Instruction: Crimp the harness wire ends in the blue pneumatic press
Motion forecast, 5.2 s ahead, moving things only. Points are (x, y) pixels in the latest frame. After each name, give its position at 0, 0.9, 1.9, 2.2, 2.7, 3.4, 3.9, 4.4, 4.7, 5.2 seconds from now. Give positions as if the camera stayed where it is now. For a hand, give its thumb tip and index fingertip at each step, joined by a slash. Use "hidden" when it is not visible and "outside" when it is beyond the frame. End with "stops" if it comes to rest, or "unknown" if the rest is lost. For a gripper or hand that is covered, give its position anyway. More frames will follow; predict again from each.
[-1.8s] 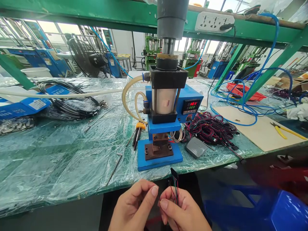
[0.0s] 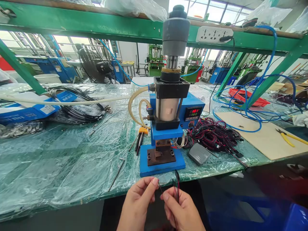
thin multicolored wire harness with black connectors: (173, 191) (174, 176) (171, 168) (169, 167) (168, 168) (169, 168) (171, 171) (186, 178) (187, 180) (188, 181)
left hand: (160, 179)/(160, 188) (164, 158)/(163, 166) (164, 156)/(164, 165) stops

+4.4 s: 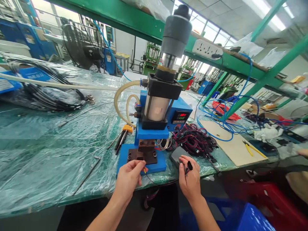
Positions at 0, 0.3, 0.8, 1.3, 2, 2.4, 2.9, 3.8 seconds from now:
thin multicolored wire harness with black connectors: (166, 183) (166, 184) (168, 186) (167, 187) (166, 187) (166, 196) (163, 214) (143, 204)
left hand: (145, 159)/(146, 166) (146, 159)/(146, 167) (146, 159)/(147, 168) (146, 159)/(147, 168) (146, 159)/(146, 168) (146, 159)/(147, 166) (141, 178)/(142, 191) (128, 205)/(126, 228)
right hand: (183, 164)/(179, 159) (184, 163)/(182, 158) (184, 162)/(182, 157) (183, 162)/(182, 157) (183, 163)/(182, 157) (184, 181)/(175, 179) unknown

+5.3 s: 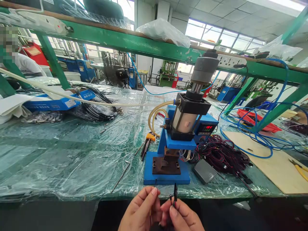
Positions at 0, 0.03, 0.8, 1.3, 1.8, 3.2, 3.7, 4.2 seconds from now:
thin multicolored wire harness with black connectors: (171, 201) (171, 202) (174, 197) (174, 181) (175, 179) (175, 180) (177, 182) (179, 183)

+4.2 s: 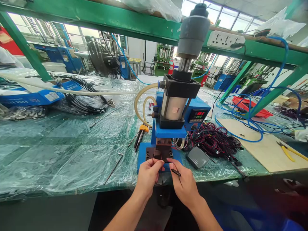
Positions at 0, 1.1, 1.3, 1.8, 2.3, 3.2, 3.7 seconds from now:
thin multicolored wire harness with black connectors: (171, 171) (164, 168) (168, 171) (180, 184) stops
right hand: (172, 167)/(165, 164) (170, 169)/(160, 153) (177, 169)/(170, 155) (202, 163)/(200, 157) (200, 161)/(198, 156) stops

